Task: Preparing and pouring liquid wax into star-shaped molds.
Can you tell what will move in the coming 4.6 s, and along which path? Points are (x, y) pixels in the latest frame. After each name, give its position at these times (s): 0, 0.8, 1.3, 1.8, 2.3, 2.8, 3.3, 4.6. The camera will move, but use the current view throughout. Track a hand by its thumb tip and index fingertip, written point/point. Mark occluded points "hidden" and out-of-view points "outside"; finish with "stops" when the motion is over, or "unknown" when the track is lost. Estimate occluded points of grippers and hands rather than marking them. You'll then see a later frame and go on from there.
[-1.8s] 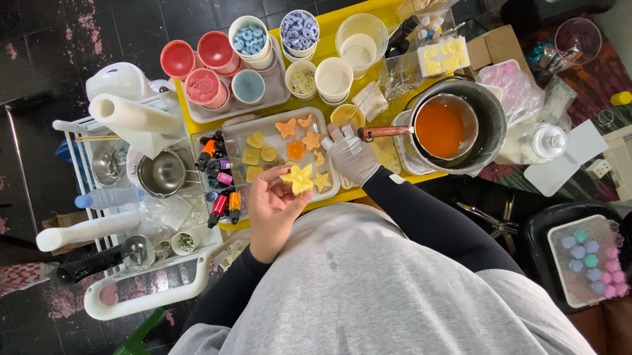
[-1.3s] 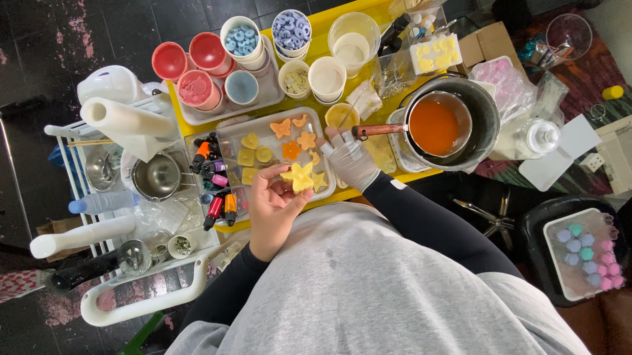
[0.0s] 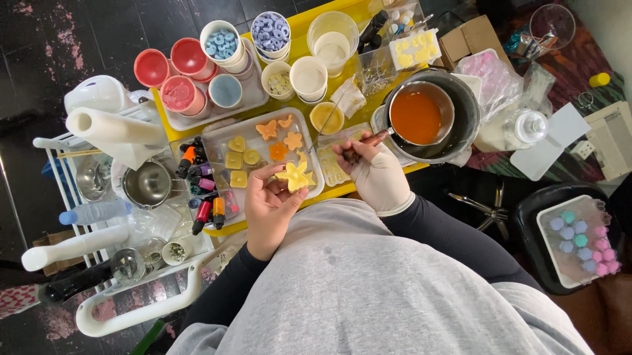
yellow star-shaped mold: (295, 177) (336, 165) (348, 157) (349, 154) (352, 151) (345, 151) (344, 152) (376, 155)
small steel saucepan with wooden handle: (420, 113) (444, 116) (444, 122) (462, 126) (498, 118) (486, 109) (453, 114) (448, 100)
left hand: (303, 192)/(282, 169) (341, 182)/(326, 157) (354, 174)/(337, 149) (356, 172)/(338, 147) (358, 169)/(340, 144) (353, 167)/(333, 144) (351, 168)/(332, 145) (379, 173)/(361, 146)
right hand: (359, 144)/(363, 138) (452, 186)/(443, 184) (481, 169)/(473, 188) (513, 166)/(500, 188) (549, 159)/(530, 183) (544, 153)/(522, 177) (507, 150)/(488, 173) (512, 148)/(526, 187)

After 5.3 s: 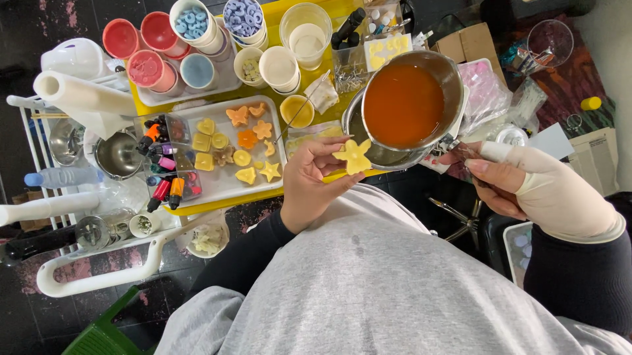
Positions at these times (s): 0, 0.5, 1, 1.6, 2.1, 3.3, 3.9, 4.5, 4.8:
yellow star-shaped mold: (354, 157) (364, 159) (366, 160) stops
small steel saucepan with wooden handle: (412, 101) (412, 99) (410, 101) (408, 101) (408, 102) (408, 98) (409, 97) (411, 96) (426, 85)
left hand: (356, 177)/(339, 149) (361, 180)/(355, 144) (360, 178)/(352, 144) (359, 178)/(355, 143) (359, 178)/(355, 143) (360, 175)/(357, 141) stops
right hand: (467, 156)/(445, 166) (470, 156)/(451, 167) (475, 164)/(454, 161) (478, 165)/(456, 154) (476, 166)/(454, 157) (477, 168)/(457, 153) (478, 167)/(461, 153) (480, 161)/(459, 149) (491, 150)/(471, 152)

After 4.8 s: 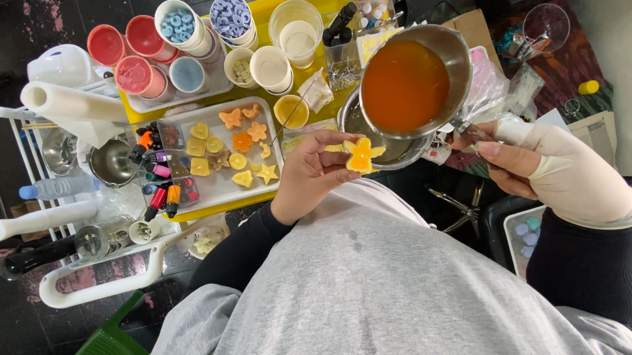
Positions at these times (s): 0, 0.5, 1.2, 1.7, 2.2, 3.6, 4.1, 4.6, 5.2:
yellow star-shaped mold: (361, 156) (360, 156) (359, 154) (360, 157) (359, 157) (359, 157) (337, 161) (333, 164) (333, 167)
small steel saucepan with wooden handle: (415, 81) (431, 81) (427, 95) (426, 95) (426, 96) (425, 96) (420, 95) (415, 95) (414, 97)
left hand: (354, 174)/(351, 139) (353, 173)/(350, 140) (352, 170)/(346, 139) (353, 174)/(349, 142) (350, 174)/(348, 141) (353, 176)/(347, 143) (334, 178)/(324, 148) (332, 184)/(319, 151) (332, 185)/(319, 155)
right hand: (481, 143)/(462, 146) (491, 139)/(474, 157) (484, 146)/(488, 182) (481, 144)/(474, 173) (481, 146)/(484, 179) (479, 144)/(466, 165) (473, 143)/(452, 160) (469, 141)/(461, 167) (467, 143)/(453, 164)

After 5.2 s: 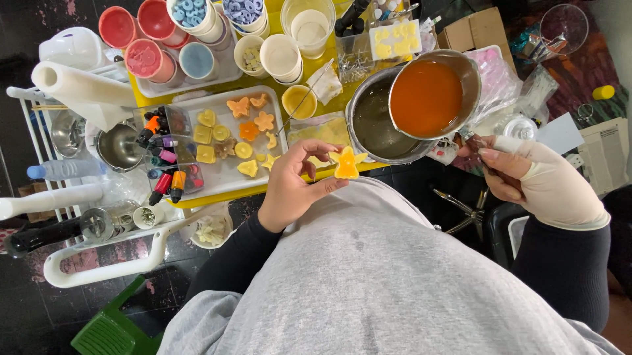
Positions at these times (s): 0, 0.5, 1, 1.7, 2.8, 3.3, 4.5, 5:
yellow star-shaped mold: (347, 164) (365, 163) (365, 162) (361, 162) (361, 160) (361, 161) (340, 166) (338, 166)
small steel saucepan with wooden handle: (433, 95) (419, 96) (404, 99) (397, 96) (396, 96) (396, 95) (380, 99) (374, 102)
left hand: (345, 182)/(333, 151) (362, 182)/(351, 147) (361, 184)/(352, 145) (358, 183)/(348, 145) (357, 183)/(348, 144) (358, 182)/(348, 143) (340, 186)/(327, 151) (337, 185)/(325, 151)
right hand: (487, 145)/(470, 165) (479, 151)/(460, 155) (470, 157)/(445, 150) (467, 162)/(447, 154) (470, 166)/(449, 150) (470, 163)/(452, 143) (455, 150)/(434, 157) (442, 150)/(421, 158)

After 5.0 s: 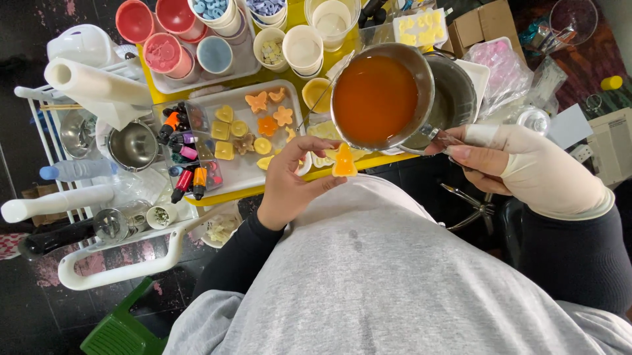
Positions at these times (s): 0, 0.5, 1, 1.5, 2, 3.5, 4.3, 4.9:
yellow star-shaped mold: (345, 161) (347, 158) (347, 158) (343, 157) (344, 157) (345, 156) (357, 160) (361, 162)
small steel saucepan with wooden handle: (381, 97) (383, 97) (386, 100) (384, 100) (385, 100) (393, 98) stops
left hand: (344, 181)/(332, 146) (346, 178)/(335, 142) (346, 178)/(336, 142) (342, 177)/(332, 142) (343, 177)/(331, 142) (346, 176)/(335, 142) (355, 177)/(346, 141) (356, 178)/(346, 142)
right hand: (451, 145)/(429, 153) (451, 153)/(428, 146) (453, 159)/(432, 153) (452, 160)/(433, 153) (454, 162)/(436, 148) (465, 155)/(445, 158) (458, 154)/(434, 150) (462, 159)/(441, 154)

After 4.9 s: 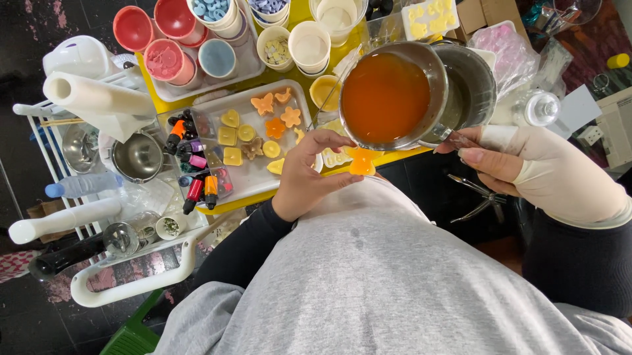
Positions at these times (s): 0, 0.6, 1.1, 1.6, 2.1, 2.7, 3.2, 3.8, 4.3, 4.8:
yellow star-shaped mold: (362, 162) (362, 162) (362, 162) (362, 158) (359, 156) (354, 159) stops
small steel saucepan with wooden handle: (392, 96) (393, 95) (396, 93) (407, 92) (407, 94) (403, 95) (404, 95) (401, 92) (399, 94) (402, 90)
left hand: (359, 177)/(347, 142) (359, 178)/(334, 133) (358, 179)/(332, 134) (359, 177)/(339, 134) (355, 177)/(350, 141) (350, 179)/(345, 142) stops
right hand: (465, 152)/(443, 148) (469, 151)/(445, 147) (471, 151)/(450, 146) (478, 149)/(455, 147) (479, 148)/(457, 150) (474, 149)/(454, 151) (473, 151)/(452, 146) (471, 155)/(450, 144) (471, 156)/(455, 143) (476, 148)/(452, 140)

